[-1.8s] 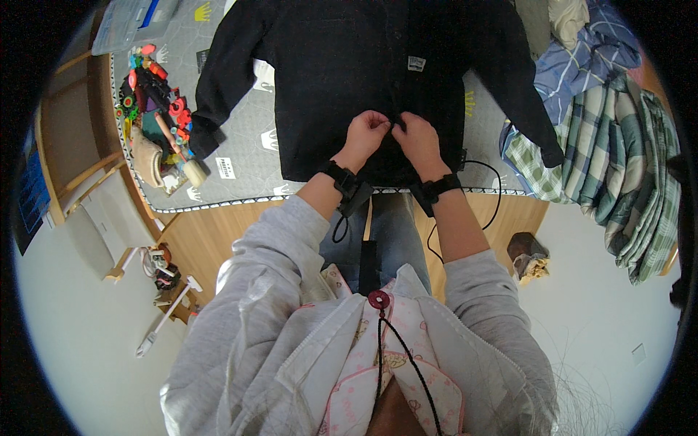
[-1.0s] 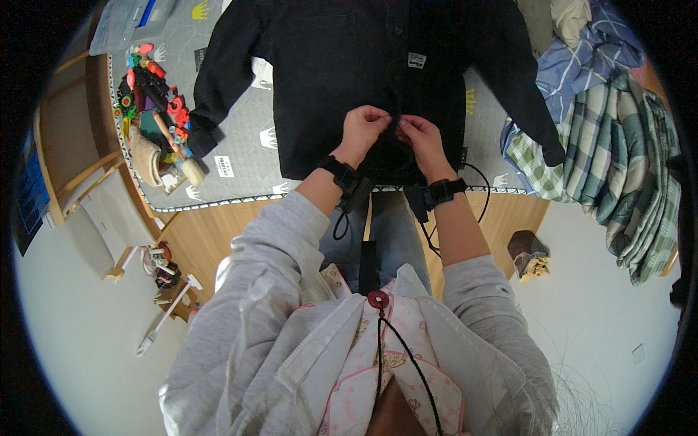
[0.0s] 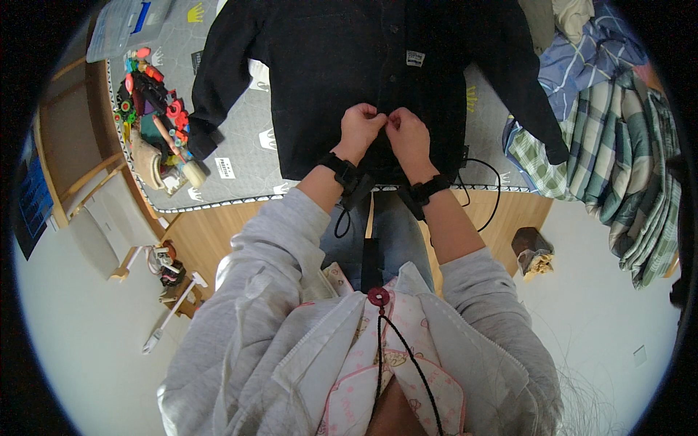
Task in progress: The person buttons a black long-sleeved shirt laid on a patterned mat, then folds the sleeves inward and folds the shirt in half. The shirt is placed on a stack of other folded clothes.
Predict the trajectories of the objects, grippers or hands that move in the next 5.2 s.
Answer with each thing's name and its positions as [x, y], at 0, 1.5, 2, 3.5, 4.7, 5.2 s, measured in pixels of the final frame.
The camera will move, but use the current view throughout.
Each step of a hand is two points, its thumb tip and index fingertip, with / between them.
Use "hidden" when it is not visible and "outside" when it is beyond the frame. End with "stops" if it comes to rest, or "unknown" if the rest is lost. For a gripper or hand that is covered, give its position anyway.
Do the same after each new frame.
left hand: [383, 116]/[377, 116] [390, 116]/[384, 121] [387, 117]/[381, 123] [369, 133]/[373, 121] [380, 137]/[378, 133] [376, 158]/[375, 155]
right hand: [389, 121]/[393, 119] [398, 116]/[401, 115] [397, 118]/[399, 115] [385, 151]/[404, 136] [417, 148]/[414, 144] [409, 157]/[408, 149]

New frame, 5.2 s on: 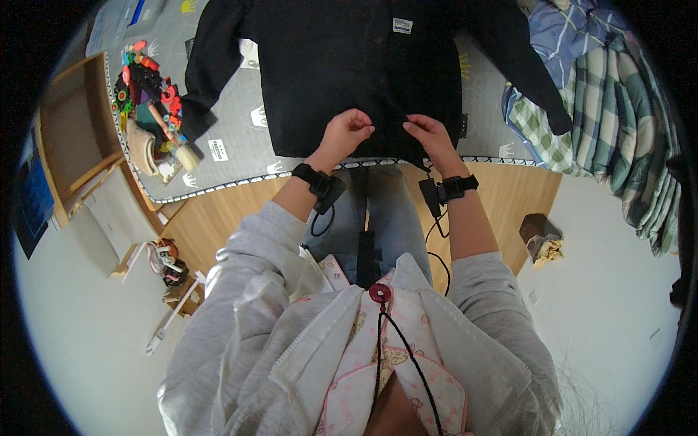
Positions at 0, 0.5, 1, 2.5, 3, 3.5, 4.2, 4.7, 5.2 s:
left hand: [371, 129]/[369, 126] [371, 128]/[371, 123] [375, 123]/[376, 119] [375, 119]/[371, 122] [375, 121]/[372, 124] [373, 126]/[370, 130] [373, 122]/[371, 125] [324, 130]/[323, 123] [292, 147]/[293, 136]
right hand: [405, 125]/[404, 118] [387, 132]/[388, 121] [384, 130]/[382, 120] [380, 127]/[386, 124] [383, 128]/[388, 125] [381, 129]/[386, 127] [383, 120]/[381, 124] [422, 122]/[421, 122] [446, 154]/[454, 143]

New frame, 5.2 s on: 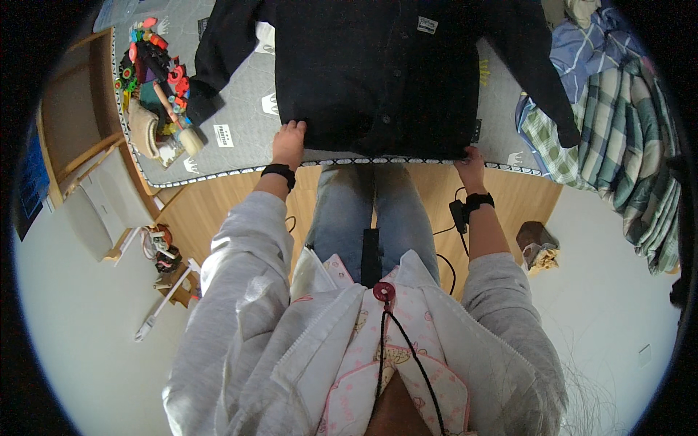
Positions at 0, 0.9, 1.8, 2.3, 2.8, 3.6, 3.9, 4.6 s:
left hand: [300, 137]/[302, 126] [275, 151]/[274, 144] [285, 141]/[279, 129] [264, 103]/[255, 104] outside outside outside outside
right hand: [455, 156]/[463, 146] [474, 167]/[471, 163] [460, 149]/[471, 148] [492, 109]/[500, 111] outside outside outside outside

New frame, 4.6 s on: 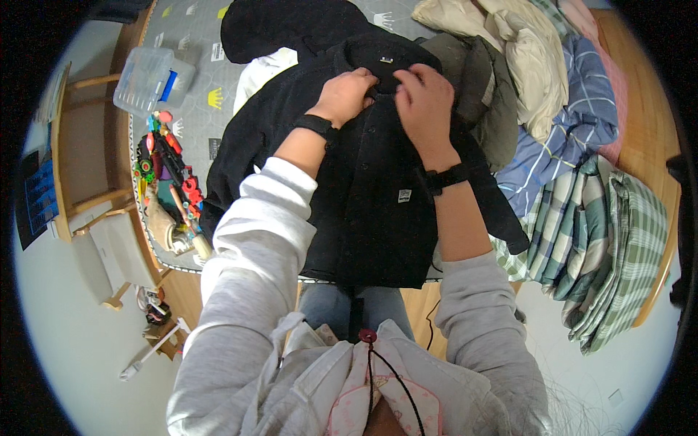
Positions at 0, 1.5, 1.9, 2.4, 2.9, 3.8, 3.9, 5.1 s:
left hand: [367, 96]/[376, 81] [378, 88]/[378, 93] [376, 87]/[377, 92] [378, 94]/[378, 97] [380, 93]/[382, 96] [379, 107]/[382, 96] [379, 107]/[382, 95] [375, 110]/[380, 105]
right hand: [403, 89]/[403, 74] [384, 102]/[385, 94] [385, 102]/[383, 88] [385, 103]/[386, 94] [385, 100]/[385, 91] [389, 104]/[391, 98] [389, 104]/[391, 97] [385, 104]/[381, 98]

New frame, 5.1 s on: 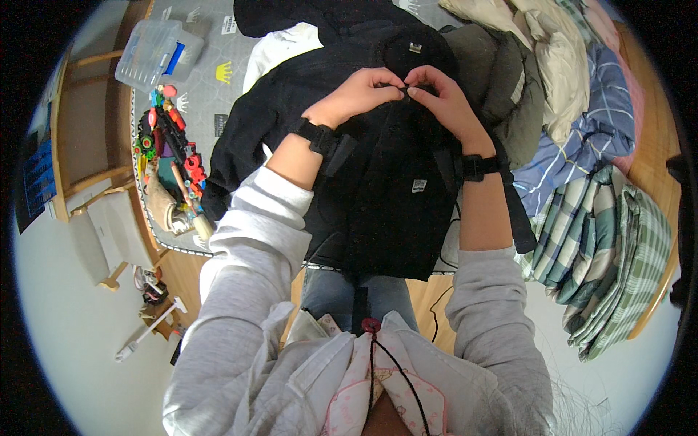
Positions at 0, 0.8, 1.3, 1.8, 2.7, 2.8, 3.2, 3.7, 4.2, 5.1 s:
black long-sleeved shirt: [374, 169] [375, 162] [375, 161] [377, 163] [377, 163] [379, 161] [376, 160] [422, 200] [473, 284] [457, 261]
left hand: [399, 94]/[404, 89] [373, 46]/[376, 29] [391, 66]/[391, 47] [385, 78]/[394, 44] [344, 198]/[353, 174] [346, 200]/[356, 177] [350, 205]/[359, 185] [354, 197]/[358, 170] [456, 180]/[482, 150] [493, 188]/[488, 148]
right hand: [411, 89]/[407, 83] [463, 72]/[476, 64] [437, 75]/[450, 54] [419, 103]/[430, 71] [511, 242]/[525, 253] [513, 240]/[523, 252] [517, 239]/[517, 243] [563, 270]/[565, 275] [583, 322]/[597, 308] [583, 334]/[600, 309]

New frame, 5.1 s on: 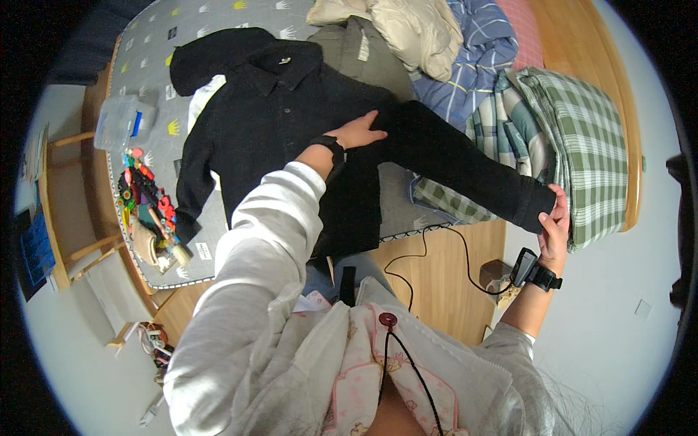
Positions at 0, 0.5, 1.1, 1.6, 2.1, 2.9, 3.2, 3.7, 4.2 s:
black long-sleeved shirt: [299, 154] [272, 164] [297, 160] [316, 162] [290, 161] [302, 159] [298, 162] [295, 165] [315, 161]
left hand: [386, 134]/[375, 109] [298, 158]/[289, 135] [189, 220]/[178, 212] [197, 232]/[183, 225] [184, 213]/[175, 204] [234, 142]/[226, 139] [224, 162]/[220, 158] [191, 224]/[176, 228] [194, 227]/[188, 233]
right hand: [542, 214]/[549, 184] [420, 173]/[427, 120] [242, 128]/[243, 104] [226, 144]/[224, 133] [342, 128]/[331, 113] [373, 95]/[388, 95] [374, 100]/[385, 92] [311, 139]/[310, 123] [287, 163]/[285, 150]

